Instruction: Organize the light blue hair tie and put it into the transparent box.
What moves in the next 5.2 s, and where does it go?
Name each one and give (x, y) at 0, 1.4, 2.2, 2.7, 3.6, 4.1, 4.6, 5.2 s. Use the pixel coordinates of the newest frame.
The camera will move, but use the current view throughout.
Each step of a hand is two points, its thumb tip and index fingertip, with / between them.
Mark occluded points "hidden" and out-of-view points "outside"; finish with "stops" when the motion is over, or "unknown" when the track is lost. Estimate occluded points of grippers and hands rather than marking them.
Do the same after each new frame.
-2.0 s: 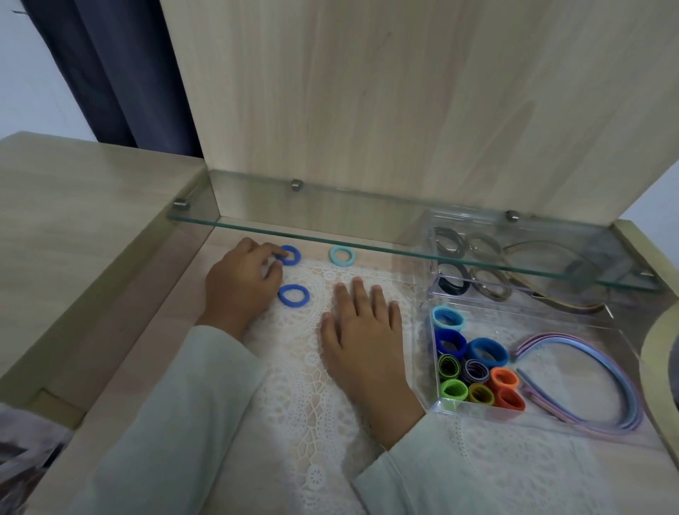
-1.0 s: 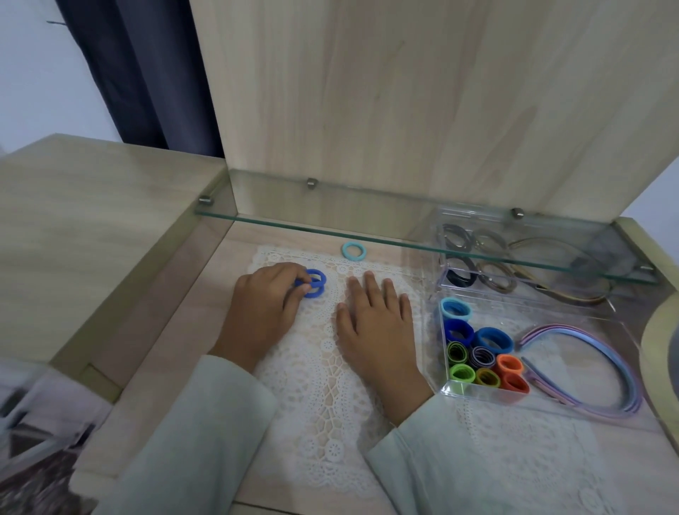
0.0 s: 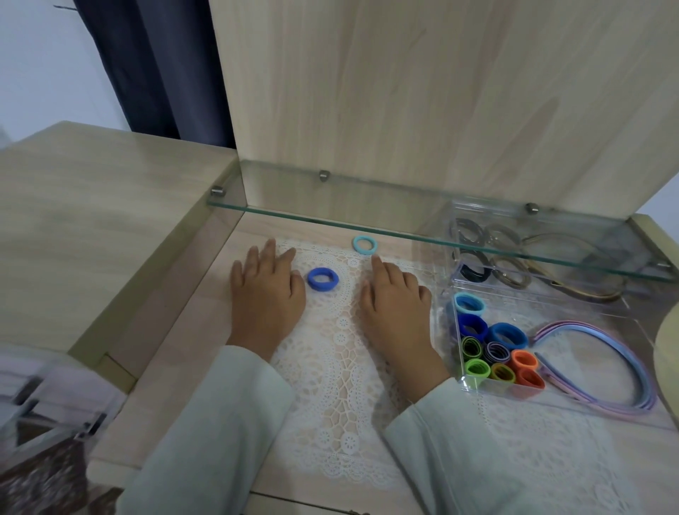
dark blue hair tie: (323, 277) (323, 277) (323, 277) (321, 278) (341, 293) (396, 296) (500, 307) (521, 311)
dark blue hair tie: (323, 281) (323, 281) (323, 281) (321, 281) (341, 297) (396, 300) (500, 310) (521, 313)
light blue hair tie: (365, 244) (331, 267) (323, 275) (322, 275) (342, 290) (398, 292) (502, 305) (522, 309)
left hand: (291, 274)/(287, 256) (293, 274)/(291, 249) (292, 274)/(291, 246) (293, 279)/(300, 244) (301, 300)/(325, 259) (372, 309)/(406, 285) (461, 320)/(502, 297) (473, 316)/(501, 306)
right hand: (369, 279)/(378, 252) (341, 277)/(337, 271) (332, 290)/(329, 276) (331, 290)/(325, 274) (345, 297)/(341, 283) (401, 303)/(390, 285) (532, 345)/(514, 323) (531, 317)/(514, 300)

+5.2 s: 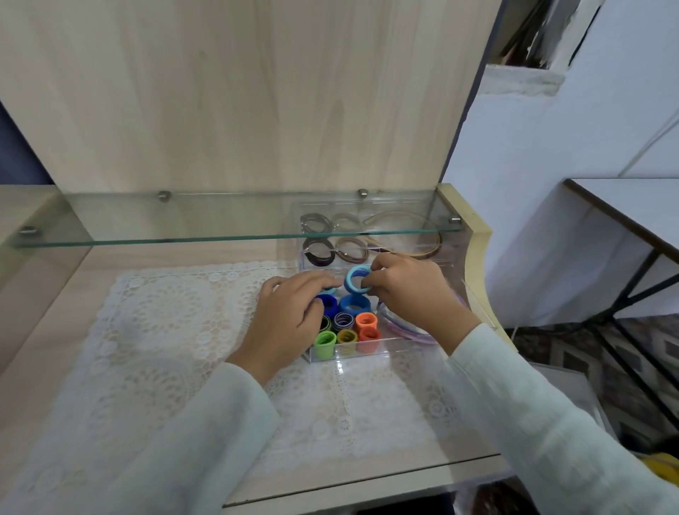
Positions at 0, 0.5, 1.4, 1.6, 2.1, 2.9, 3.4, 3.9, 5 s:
left hand: (315, 295)/(339, 280) (322, 307)/(347, 298) (318, 314)/(346, 300) (318, 313)/(344, 295) (318, 312)/(343, 290) (316, 311)/(339, 290) (320, 313)/(345, 289) (314, 310)/(336, 288) (304, 307)/(320, 290)
right hand: (367, 283)/(356, 273) (359, 282)/(349, 274) (362, 285)/(341, 275) (375, 277)/(357, 271) (362, 286)/(352, 281) (385, 294)/(374, 281) (376, 293)/(365, 274) (374, 294)/(363, 271) (439, 307)/(448, 300)

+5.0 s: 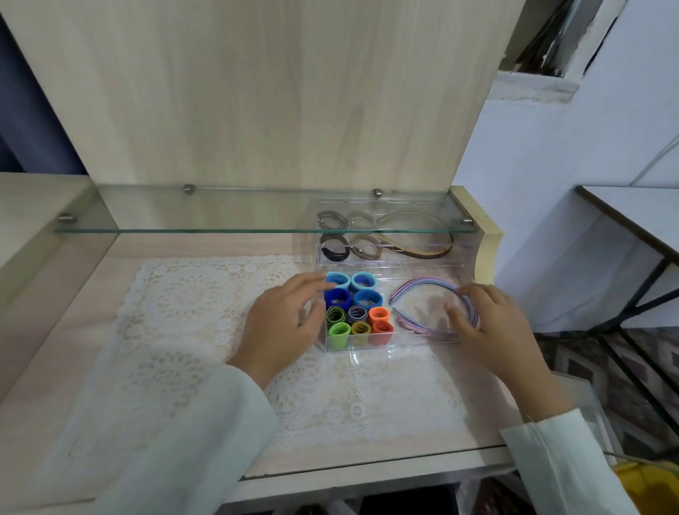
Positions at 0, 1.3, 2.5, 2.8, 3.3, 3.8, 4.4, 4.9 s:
transparent box drawer: (401, 311) (399, 306) (389, 274) (388, 266) (385, 259) stops
left hand: (321, 298)/(336, 284) (338, 329)/(320, 284) (328, 290)/(317, 289) (328, 276)/(314, 278) (326, 272)/(310, 268) (342, 263)/(304, 231) (323, 260)/(310, 229) (311, 261)/(319, 234)
right hand: (450, 304)/(458, 298) (428, 334)/(454, 288) (410, 300)/(453, 280) (403, 285)/(445, 274) (402, 277)/(440, 263) (378, 266)/(453, 246) (375, 264)/(447, 244) (373, 262)/(446, 244)

